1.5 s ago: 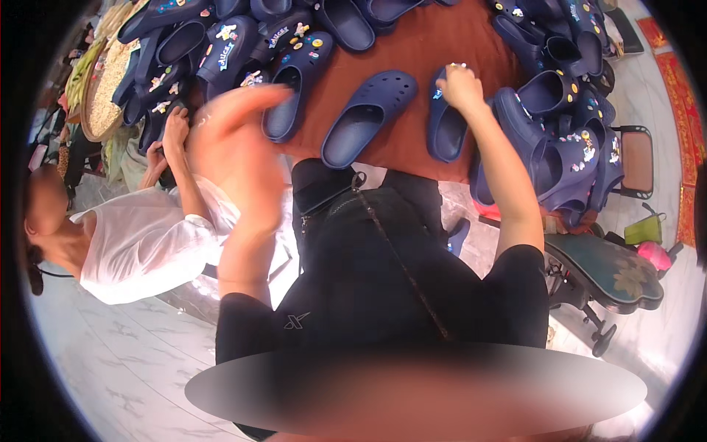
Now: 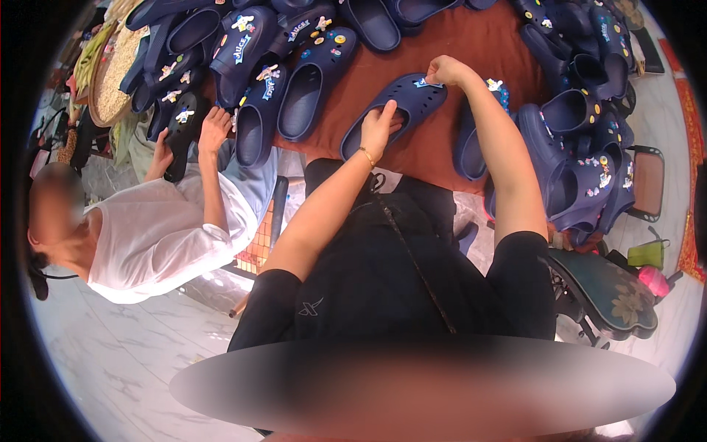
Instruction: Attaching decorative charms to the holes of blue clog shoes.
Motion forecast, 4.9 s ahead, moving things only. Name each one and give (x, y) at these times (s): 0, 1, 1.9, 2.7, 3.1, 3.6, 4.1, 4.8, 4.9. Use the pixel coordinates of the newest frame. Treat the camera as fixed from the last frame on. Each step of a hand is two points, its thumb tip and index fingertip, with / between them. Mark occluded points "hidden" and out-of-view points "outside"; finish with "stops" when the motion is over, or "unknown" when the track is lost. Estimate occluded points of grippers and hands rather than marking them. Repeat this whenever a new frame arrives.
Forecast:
blue flower charm: hidden hidden (479, 102) (430, 97) (423, 97) stops
blue and pink charm: hidden hidden hidden hidden hidden hidden (479, 93) (420, 107) (418, 107)
right hand: (428, 81)/(430, 78) (425, 81)/(433, 70) (480, 109)/(485, 112) (431, 97)/(433, 93) (425, 98)/(429, 95) (427, 92)/(435, 86) (482, 99)/(486, 99) (419, 104)/(422, 111) (418, 104)/(420, 109)

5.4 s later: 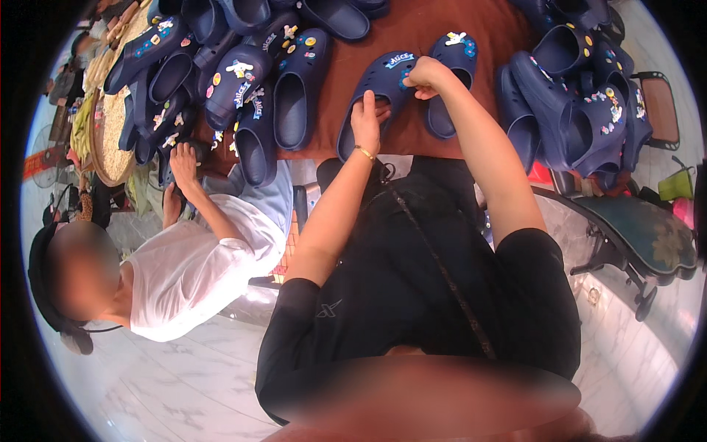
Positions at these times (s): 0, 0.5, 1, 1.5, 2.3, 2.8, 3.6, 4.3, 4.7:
navy clog: (449, 88) (464, 78) stops
small blue flower charm: (470, 48) (471, 43) (472, 39) (473, 36) (370, 73) (371, 74) (370, 76) hidden hidden
white bunny charm: (455, 39) (474, 32) (473, 32) (470, 32) (474, 32) (450, 35) (408, 42) (365, 88) (365, 84)
right hand: (404, 83)/(414, 87) (465, 40)/(478, 43) (489, 37)/(490, 39) (476, 36)/(484, 36) (376, 70)/(379, 63) (460, 23)/(462, 18) (408, 41)/(415, 46) (368, 85)/(374, 71) (372, 66)/(376, 56)

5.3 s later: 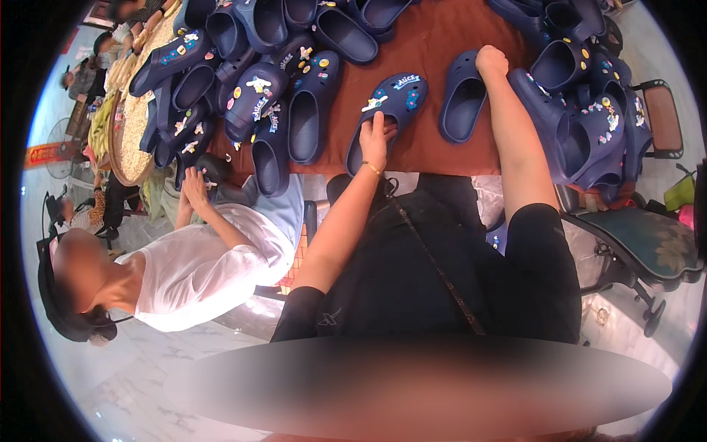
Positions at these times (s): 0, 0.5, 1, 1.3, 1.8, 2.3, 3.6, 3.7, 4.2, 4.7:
navy clog with Alice lettering: (387, 119) (386, 120) (386, 123) (387, 122) (387, 120) (387, 119) outside stops
navy clog: (464, 95) (464, 95) (464, 95) (464, 95) (464, 95) (463, 96) (467, 95) (459, 95) (426, 99) (383, 112)
navy clog with colorful charms: (593, 137) (593, 137) (593, 137) (593, 137) (593, 137) (593, 137) (593, 137) (593, 137) (599, 127) (616, 121)
small round charm: (482, 61) (398, 73) (392, 84) (393, 83) (393, 81) (394, 85) hidden hidden hidden hidden
left hand: (378, 113)/(383, 118) (378, 113)/(382, 117) (379, 113)/(383, 118) (378, 112)/(383, 118) (378, 111)/(383, 117) (378, 113)/(383, 118) (419, 63)/(402, 45) (429, 110)/(413, 90) (400, 115)/(395, 101) (353, 132)/(351, 118)
right hand: (488, 54)/(491, 56) (398, 76)/(399, 72) (395, 87)/(396, 81) (397, 88)/(408, 80) (400, 77)/(406, 68) (468, 57)/(476, 59) (470, 114)/(485, 101) (459, 117)/(474, 102) (588, 146)/(616, 153) (626, 148)/(632, 137)

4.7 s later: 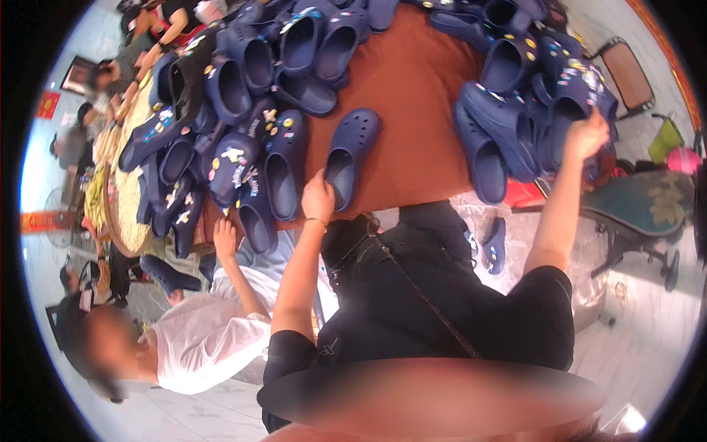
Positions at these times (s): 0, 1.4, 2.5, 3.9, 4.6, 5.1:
navy clog: (350, 158) (531, 68) (540, 69) stops
navy clog with colorful charms: (574, 99) (404, 125) (389, 140) (351, 161) (356, 144) (360, 131)
navy clog with one heart charm: (600, 158) (600, 158) (580, 157) (435, 160) (344, 151) (321, 168)
navy clog with thick sole: (499, 124) (499, 124) (499, 124) (461, 97) (425, 48) (425, 48)
left hand: (327, 183)/(323, 169) (426, 169)/(418, 141) (370, 166)/(361, 145) (415, 166)/(408, 170) (337, 168)/(334, 172) (312, 183)/(309, 187)
right hand: (591, 123)/(595, 110) (529, 99)/(548, 85) (564, 166)/(570, 174) (483, 135)/(483, 129) (383, 160)/(386, 131) (362, 159)/(378, 126)

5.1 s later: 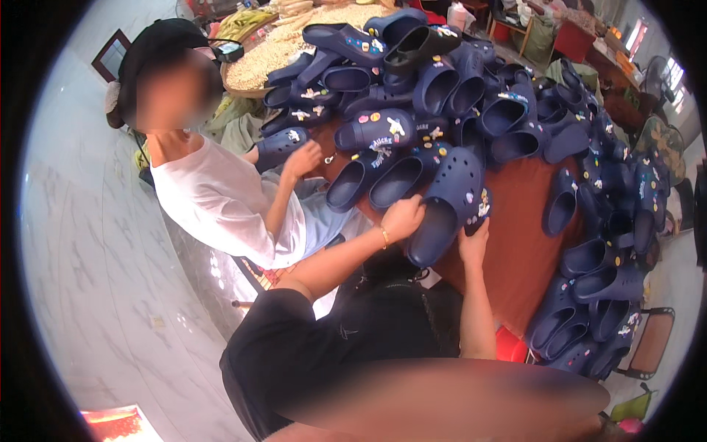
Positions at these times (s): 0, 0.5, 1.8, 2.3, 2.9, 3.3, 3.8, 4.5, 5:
navy clog with colorful charms: (478, 210) (476, 209) (492, 257) stops
left hand: (423, 206)/(417, 205) (417, 213)/(410, 212) (440, 224)/(441, 206) (439, 243)/(441, 217) (457, 237)/(458, 219) (441, 302)/(451, 306) (445, 323)/(450, 319) (444, 301)/(440, 293) (444, 304)/(436, 298)
right hand: (460, 227)/(489, 219) (454, 226)/(485, 217) (500, 269)/(523, 259) (501, 270)/(523, 259) (497, 267)/(523, 256) (497, 266)/(521, 255) (496, 265)/(521, 255) (495, 265)/(516, 258) (446, 342)/(447, 345)

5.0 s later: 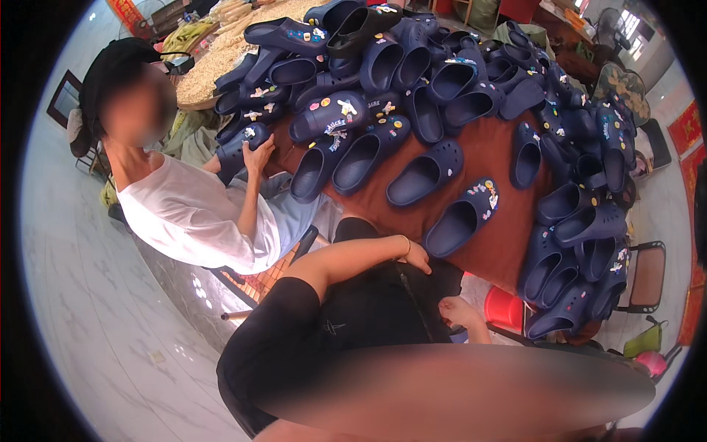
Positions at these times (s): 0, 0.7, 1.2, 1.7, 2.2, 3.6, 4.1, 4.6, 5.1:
left hand: (429, 273)/(419, 270) (424, 269)/(414, 263) (430, 275)/(419, 271) (417, 271)/(408, 269) (417, 268)/(407, 263) (424, 304)/(425, 292) (441, 334)/(451, 320) (443, 228)/(445, 219) (407, 210)/(413, 203)
right hand: (439, 310)/(441, 312) (430, 303)/(437, 309) (430, 297)/(437, 302) (425, 290)/(432, 295) (446, 309)/(456, 314) (433, 286)/(430, 279) (447, 323)/(448, 319) (480, 248)/(493, 239) (490, 218)/(494, 202)

